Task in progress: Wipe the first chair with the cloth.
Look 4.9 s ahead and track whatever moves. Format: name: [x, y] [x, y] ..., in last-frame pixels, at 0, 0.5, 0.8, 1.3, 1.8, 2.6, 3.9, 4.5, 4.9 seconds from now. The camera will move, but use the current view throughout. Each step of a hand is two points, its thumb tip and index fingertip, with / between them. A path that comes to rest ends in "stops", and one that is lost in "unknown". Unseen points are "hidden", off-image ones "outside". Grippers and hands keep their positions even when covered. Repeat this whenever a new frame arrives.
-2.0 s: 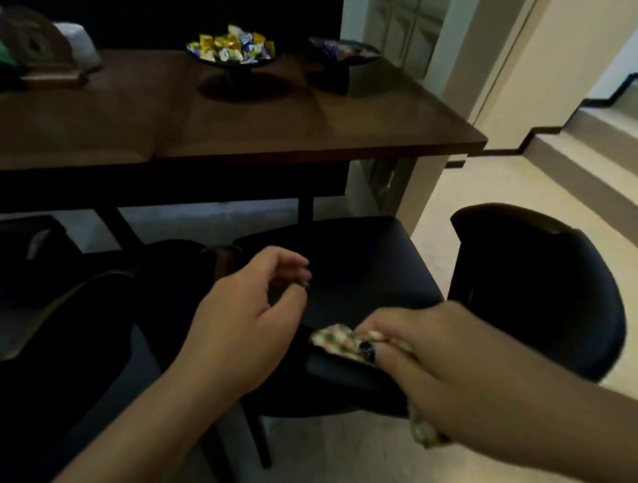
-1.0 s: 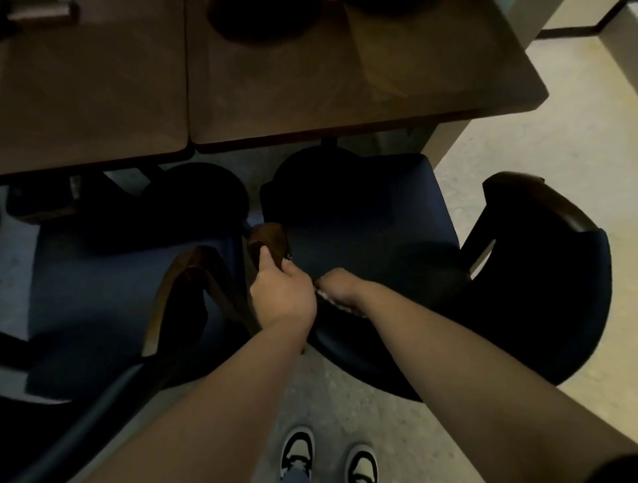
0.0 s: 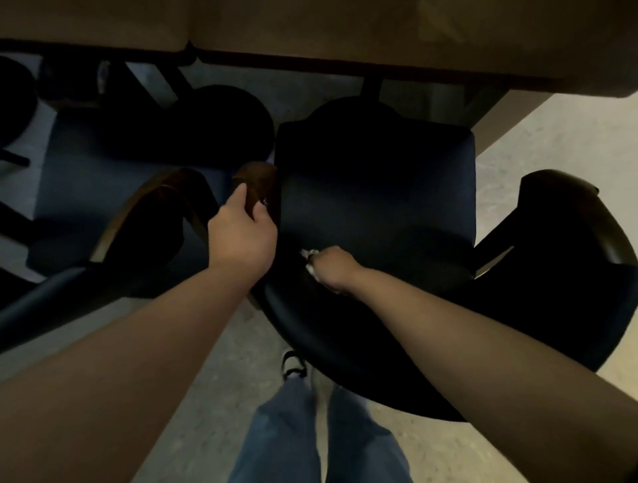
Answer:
green checkered cloth: [315, 267] [333, 300] [368, 305] [388, 305] [510, 271] [375, 322] [444, 298] [444, 393] [463, 401]
black padded chair with wooden armrests: [399, 244] [399, 244] [399, 244] [399, 244] [399, 244] [399, 244] [381, 244] [372, 305] [366, 306]
left hand: [256, 198]/[238, 177] [268, 206]/[246, 172] [300, 227]/[313, 208] [339, 261]/[344, 248] [319, 267]/[335, 250] [323, 253]/[324, 247] [392, 297]/[380, 276] [392, 390]/[354, 382] [382, 381]/[362, 373]
right hand: [308, 259]/[314, 253] [332, 295]/[335, 305] [362, 303]/[361, 300] [380, 292]/[375, 299] [513, 263]/[518, 264] [346, 302]/[356, 326] [410, 296]/[414, 302] [410, 374]/[430, 371] [447, 374]/[449, 374]

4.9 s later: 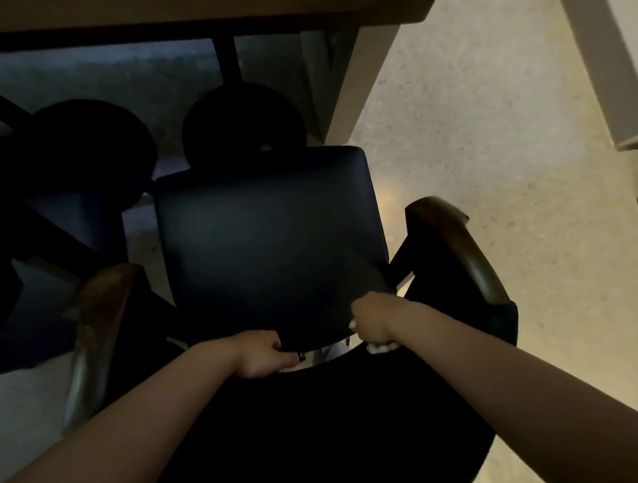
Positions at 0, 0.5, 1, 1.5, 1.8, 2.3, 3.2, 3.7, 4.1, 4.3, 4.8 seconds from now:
green checkered cloth: [377, 344] [486, 149] [382, 231] [386, 237] [377, 202] [336, 149] [195, 184] [171, 232] [167, 239] [157, 195] [281, 157]
black padded chair with wooden armrests: [284, 289] [282, 254] stops
left hand: [298, 355]/[283, 355] [336, 246]/[324, 231] [322, 221]/[306, 186] [311, 240]/[290, 178] [309, 239]/[287, 179] [301, 237]/[287, 181] [121, 221]/[137, 219] [80, 212]/[86, 224] [80, 202]/[97, 202] [121, 201]/[113, 203] [195, 232]/[151, 193]
right hand: [356, 325]/[362, 324] [483, 120]/[453, 118] [385, 208]/[376, 217] [378, 219]/[377, 232] [371, 181]/[373, 193] [330, 135]/[330, 142] [171, 169]/[179, 176] [144, 257]/[151, 259] [165, 258]/[163, 260] [161, 193]/[159, 191] [267, 145]/[276, 156]

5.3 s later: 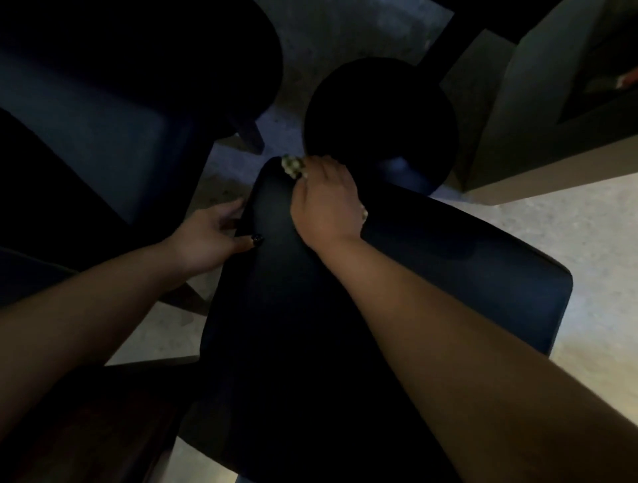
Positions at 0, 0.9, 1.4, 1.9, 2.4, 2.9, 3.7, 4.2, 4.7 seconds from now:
green checkered cloth: [304, 174] [262, 202] [249, 261] [233, 384] [285, 174] [360, 186] [560, 270] [456, 250] [336, 200]
left hand: [261, 237]/[261, 195] [234, 202]/[253, 216] [230, 214]/[259, 227] [236, 222]/[260, 231] [269, 243]/[266, 201] [309, 277]/[314, 192] [383, 327]/[412, 242] [312, 275]/[324, 174] [269, 271]/[262, 181]
right hand: [304, 181]/[307, 162] [265, 221]/[260, 192] [254, 296]/[239, 249] [254, 404]/[223, 378] [292, 191]/[296, 155] [362, 205]/[371, 170] [561, 286]/[567, 274] [429, 264]/[463, 241] [328, 225]/[340, 183]

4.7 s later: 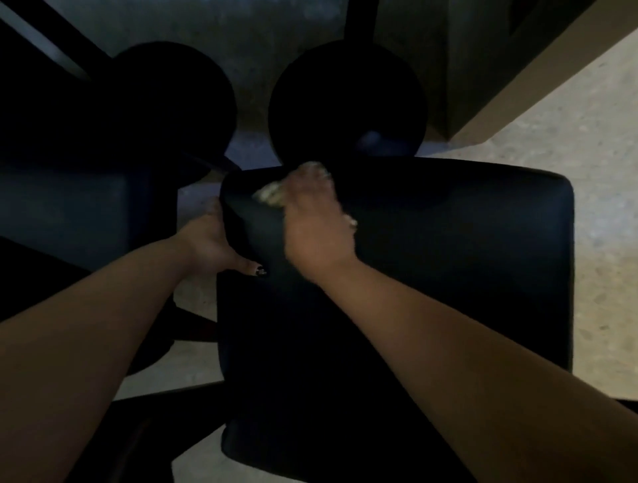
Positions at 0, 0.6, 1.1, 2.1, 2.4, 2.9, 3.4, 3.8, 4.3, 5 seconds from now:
green checkered cloth: [294, 191] [257, 256] [322, 224] [548, 216] [570, 258] [391, 271] [370, 262] [409, 267] [535, 374] [476, 306]
left hand: [257, 277]/[228, 200] [241, 281]/[220, 193] [270, 283]/[289, 176] [305, 302]/[303, 188] [305, 301]/[301, 187] [283, 294]/[308, 185] [250, 260]/[308, 183] [259, 258]/[312, 187] [322, 343]/[398, 277] [321, 344]/[397, 278]
right hand: [295, 217]/[292, 174] [269, 297]/[248, 269] [326, 261]/[315, 221] [540, 239]/[564, 210] [566, 277]/[578, 261] [365, 294]/[393, 259] [353, 290]/[378, 261] [400, 309]/[412, 260] [496, 374]/[546, 368] [447, 320]/[489, 299]

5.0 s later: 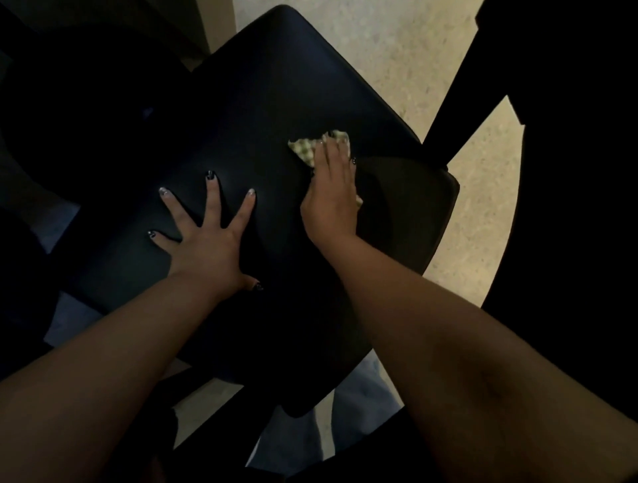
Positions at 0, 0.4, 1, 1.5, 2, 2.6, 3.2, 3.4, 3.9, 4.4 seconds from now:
green checkered cloth: [321, 152] [427, 237] [275, 230] [311, 227] [301, 251] [353, 356] [402, 284] [405, 279] [364, 138] [268, 203]
left hand: [262, 288]/[254, 190] [262, 286]/[254, 190] [257, 280]/[252, 191] [239, 304]/[226, 203] [232, 297]/[225, 204] [232, 297]/[225, 204] [233, 297]/[226, 205] [233, 296]/[227, 203] [237, 297]/[217, 200] [233, 290]/[137, 193]
right hand: [317, 181]/[322, 139] [408, 256]/[444, 245] [287, 261]/[267, 224] [336, 250]/[297, 212] [318, 264]/[303, 241] [350, 359]/[348, 345] [397, 270]/[386, 268] [399, 261]/[387, 256] [368, 158]/[379, 126] [299, 213]/[274, 190]

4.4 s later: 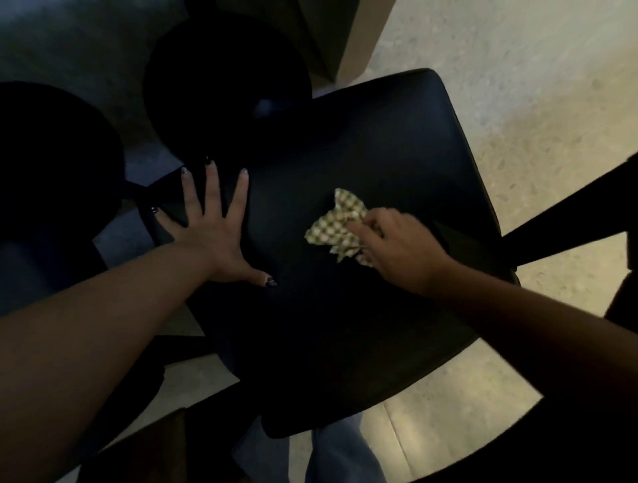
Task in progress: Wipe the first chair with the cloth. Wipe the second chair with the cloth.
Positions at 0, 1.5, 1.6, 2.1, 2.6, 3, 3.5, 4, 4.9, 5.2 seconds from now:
green checkered cloth: [341, 227] [339, 81] [278, 111] [469, 145] [404, 188] [290, 256] [378, 229] [425, 209] hidden hidden
left hand: [279, 288]/[245, 170] [282, 286]/[236, 169] [281, 286]/[235, 169] [282, 286]/[238, 170] [283, 287]/[241, 168] [279, 290]/[247, 170] [276, 285]/[243, 169] [278, 211]/[269, 168] unknown
right hand: [365, 248]/[352, 218] [335, 99]/[345, 77] [284, 133]/[285, 103] [469, 155]/[482, 160] [404, 211]/[411, 176] [305, 287]/[299, 248] [361, 252]/[388, 222] [419, 205]/[423, 150] unknown

